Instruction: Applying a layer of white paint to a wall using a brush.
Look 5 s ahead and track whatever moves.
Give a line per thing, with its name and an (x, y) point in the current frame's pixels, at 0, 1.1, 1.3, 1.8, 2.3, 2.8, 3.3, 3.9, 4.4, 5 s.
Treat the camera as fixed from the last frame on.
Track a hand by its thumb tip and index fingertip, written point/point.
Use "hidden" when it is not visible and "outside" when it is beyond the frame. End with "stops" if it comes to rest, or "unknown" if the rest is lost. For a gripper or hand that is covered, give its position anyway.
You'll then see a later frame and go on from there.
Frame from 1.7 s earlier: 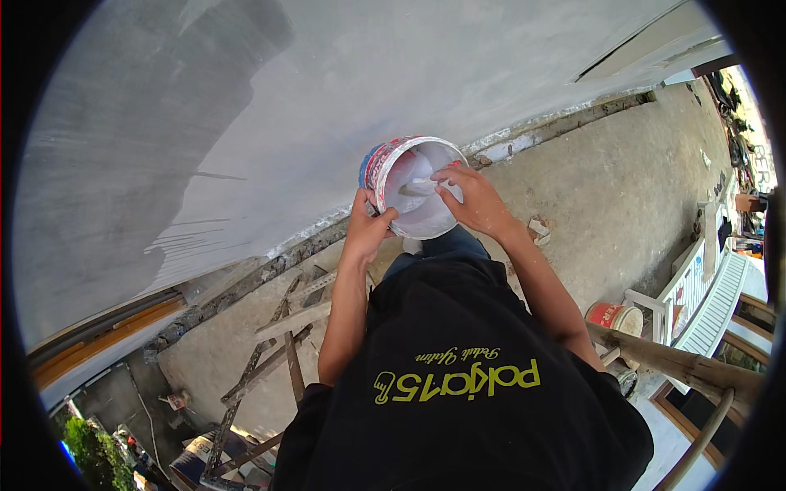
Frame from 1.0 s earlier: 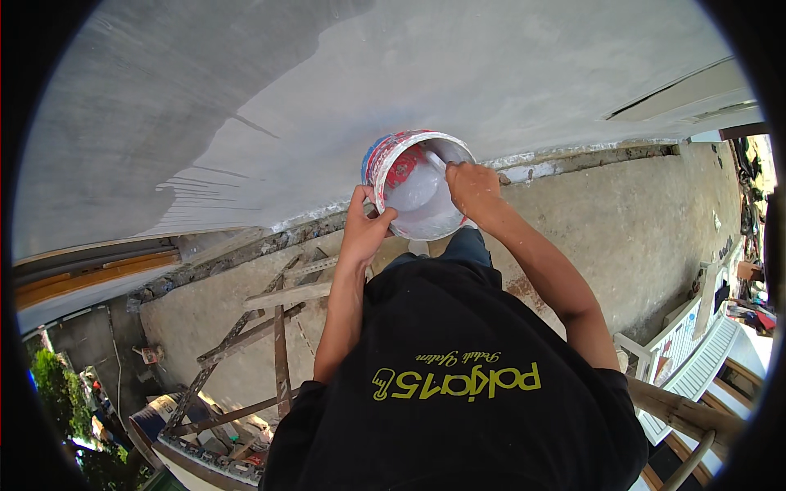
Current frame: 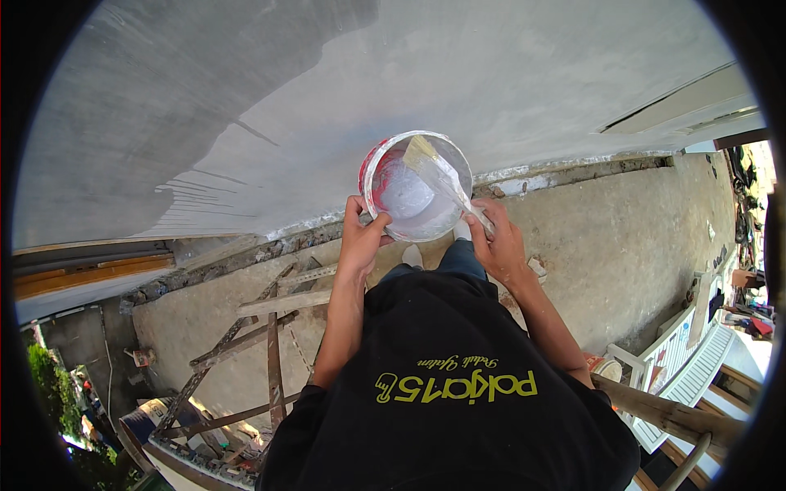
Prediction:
small paint bucket with red and blue label: (415, 185) (420, 186) (421, 188) (422, 193) (426, 197) (425, 195) (416, 191) (415, 188) (420, 199) (423, 186)
wide paint brush with red-tipped handle: (445, 179) (451, 197) (452, 199) (453, 206) (456, 207) (454, 209) (445, 208) (441, 203) (433, 201) (426, 196)
left hand: (390, 216)/(374, 206) (392, 212)/(380, 205) (394, 215)/(379, 207) (397, 220)/(384, 211) (403, 221)/(388, 211) (404, 220)/(387, 210) (395, 218)/(379, 209) (394, 215)/(379, 205) (404, 225)/(387, 213) (402, 225)/(387, 208)
right hand: (471, 219)/(476, 201) (479, 229)/(479, 217) (475, 233)/(478, 219) (474, 237)/(482, 220) (477, 241)/(484, 228) (474, 241)/(481, 231) (468, 235)/(475, 227) (463, 228)/(467, 217) (453, 224)/(453, 210) (435, 211)/(441, 206)

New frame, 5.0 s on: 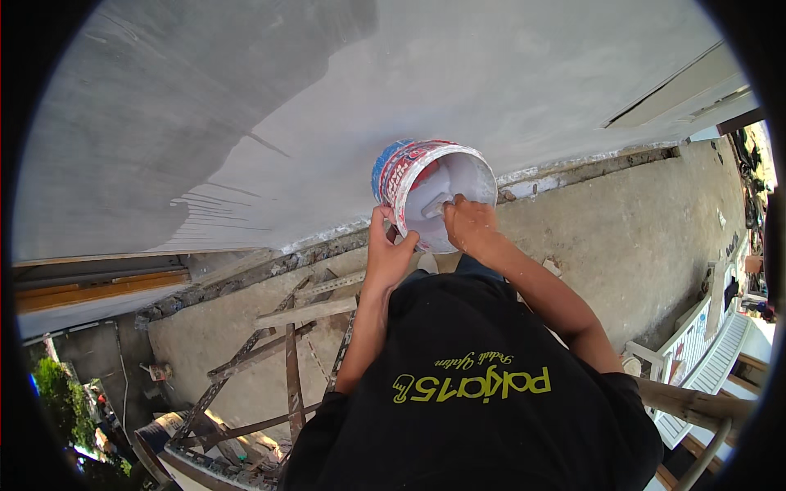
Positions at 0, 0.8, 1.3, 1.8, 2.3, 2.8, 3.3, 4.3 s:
wide paint brush with red-tipped handle: (437, 205) (451, 207) (454, 202) (461, 202) (473, 195) (480, 198) (486, 188) (511, 113)
left hand: (416, 235)/(399, 218) (402, 231)/(388, 221) (399, 229)/(386, 220) (406, 229)/(390, 220) (412, 228)/(397, 218) (416, 228)/(401, 219) (420, 224)/(405, 214) (412, 220)/(395, 212)
right hand: (447, 219)/(453, 213) (479, 230)/(481, 218) (485, 235)/(488, 220) (489, 236)/(490, 220) (502, 224)/(502, 214) (514, 210)/(518, 197) (511, 191)/(514, 181) (546, 123)/(550, 109)

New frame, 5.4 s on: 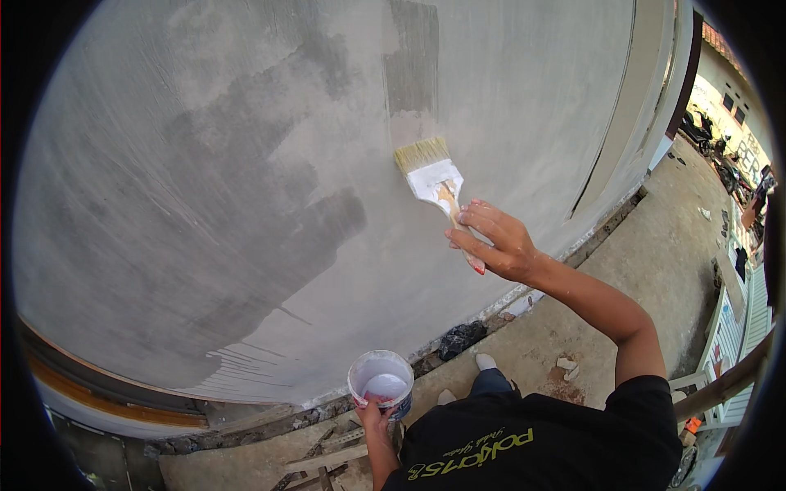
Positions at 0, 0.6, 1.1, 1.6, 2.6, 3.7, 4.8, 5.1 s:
small paint bucket with red and blue label: (381, 383) (390, 386) (390, 392) (394, 396) (396, 400) (395, 398) (399, 375) (399, 375)
wide paint brush with red-tipped handle: (438, 188) (460, 109) (471, 176) (501, 138) (523, 133) (464, 167) (401, 119) (404, 263)
left hand: (377, 394)/(367, 389) (382, 395)/(376, 393) (384, 403)/(380, 398) (389, 410)/(389, 405) (392, 417)/(392, 408) (392, 413)/(381, 406) (394, 393)/(384, 394) (394, 394)/(383, 394)
right hand: (461, 246)/(454, 234) (489, 127)/(487, 110) (487, 225)/(489, 213) (521, 162)/(517, 146) (542, 154)/(541, 140) (482, 203)/(484, 186) (438, 176)/(426, 171) (432, 300)/(420, 301)

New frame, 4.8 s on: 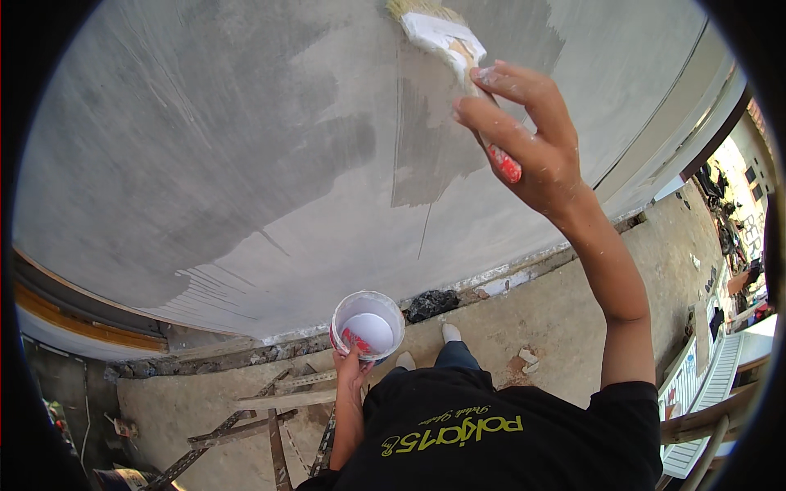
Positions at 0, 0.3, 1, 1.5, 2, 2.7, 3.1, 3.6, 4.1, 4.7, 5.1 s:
small paint bucket with red and blue label: (367, 327) (368, 327) (374, 318) (375, 316) (384, 313) (364, 317) (347, 322) stops
wide paint brush with red-tipped handle: (454, 52) (406, 209) (388, 319) (389, 309) (409, 302) outside (375, 148) (340, 39) (383, 227) (408, 129) (385, 206)
left hand: (359, 344)/(348, 344) (359, 346)/(347, 344) (367, 349)/(352, 344) (369, 349)/(353, 342) (373, 344)/(359, 339) (356, 349)/(343, 345) (345, 354)/(332, 352) (346, 357)/(332, 354) (343, 356)/(331, 354) (343, 354)/(330, 350) (338, 350)/(326, 346)
right hand: (475, 120)/(469, 108) (425, 254)/(413, 252) (410, 324)/(404, 317) (405, 314)/(401, 307) (430, 304)/(427, 294) (452, 20)/outside (395, 214)/(391, 211) (360, 107)/(351, 88) (400, 265)/(392, 266) (413, 198)/(413, 199) (401, 244)/(400, 235)

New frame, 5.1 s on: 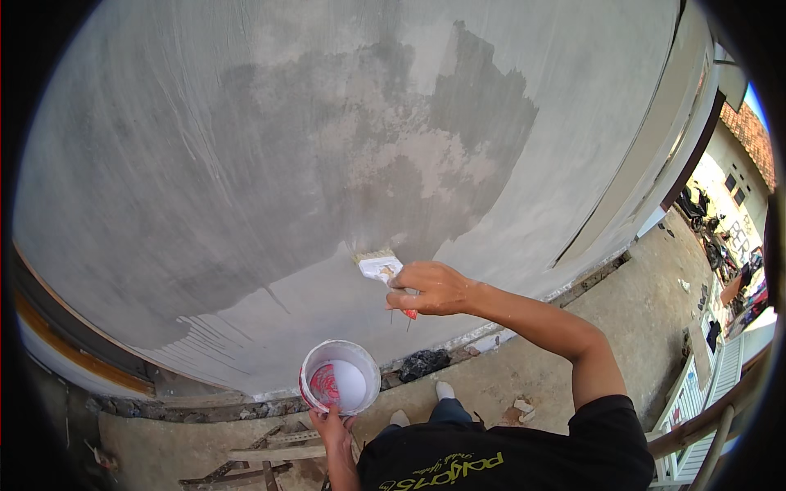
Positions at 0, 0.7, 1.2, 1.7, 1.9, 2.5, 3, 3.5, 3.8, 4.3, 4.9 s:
small paint bucket with red and blue label: (340, 378) (341, 379) (339, 392) (346, 397) (360, 391) (375, 385) (378, 372) stops
wide paint brush with red-tipped handle: (383, 270) (409, 196) (384, 327) (401, 364) (388, 393) (383, 391) (403, 380) (404, 379) (408, 377) (411, 376) (413, 372)
left hand: (336, 406)/(323, 402) (337, 406)/(321, 402) (336, 417)/(324, 417) (340, 421)/(328, 419) (352, 418)/(339, 414) (365, 410)/(352, 405) (358, 392)/(350, 386) (357, 388)/(348, 381) stops
right hand: (398, 304)/(397, 296) (413, 261)/(420, 253) (414, 316)/(414, 316) (431, 375)/(422, 374) (412, 401)/(406, 395) (400, 404)/(394, 393) (421, 397)/(423, 391) (422, 395)/(424, 389) (425, 393)/(429, 389) (427, 392)/(432, 389) (430, 388)/(435, 385)

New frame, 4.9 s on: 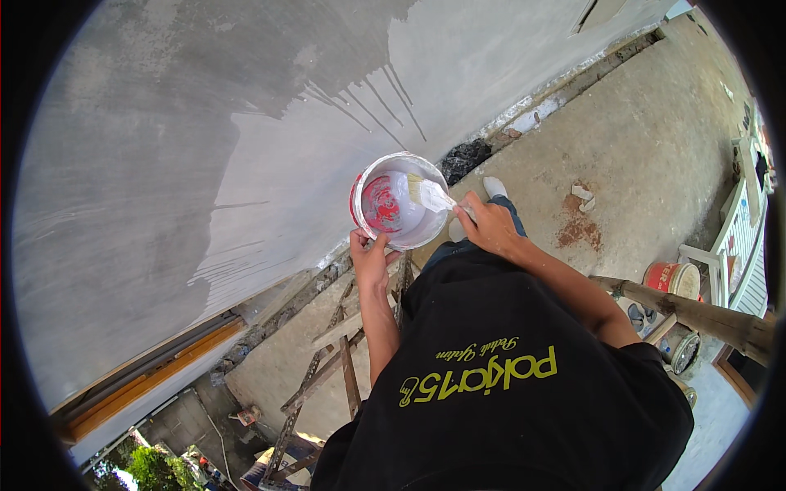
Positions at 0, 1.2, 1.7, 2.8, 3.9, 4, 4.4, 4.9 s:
small paint bucket with red and blue label: (399, 200) (367, 260) (367, 265) (363, 274) (365, 269) (367, 268) (372, 260) (376, 257)
wide paint brush with red-tipped handle: (435, 198) (371, 142) (389, 147) (411, 158) (405, 133) (397, 117) (388, 96) (427, 78)
left hand: (386, 234)/(374, 233) (360, 288)/(356, 284) (356, 292)/(357, 287) (354, 299)/(355, 296) (356, 295)/(357, 291) (358, 294)/(361, 291) (361, 283)/(364, 281) (367, 283)/(369, 279)
right hand: (460, 212)/(466, 206) (390, 163)/(387, 168) (397, 165)/(395, 177) (417, 174)/(416, 179) (419, 151)/(419, 162) (413, 138)/(410, 152) (415, 125)/(411, 133) (447, 95)/(444, 120)

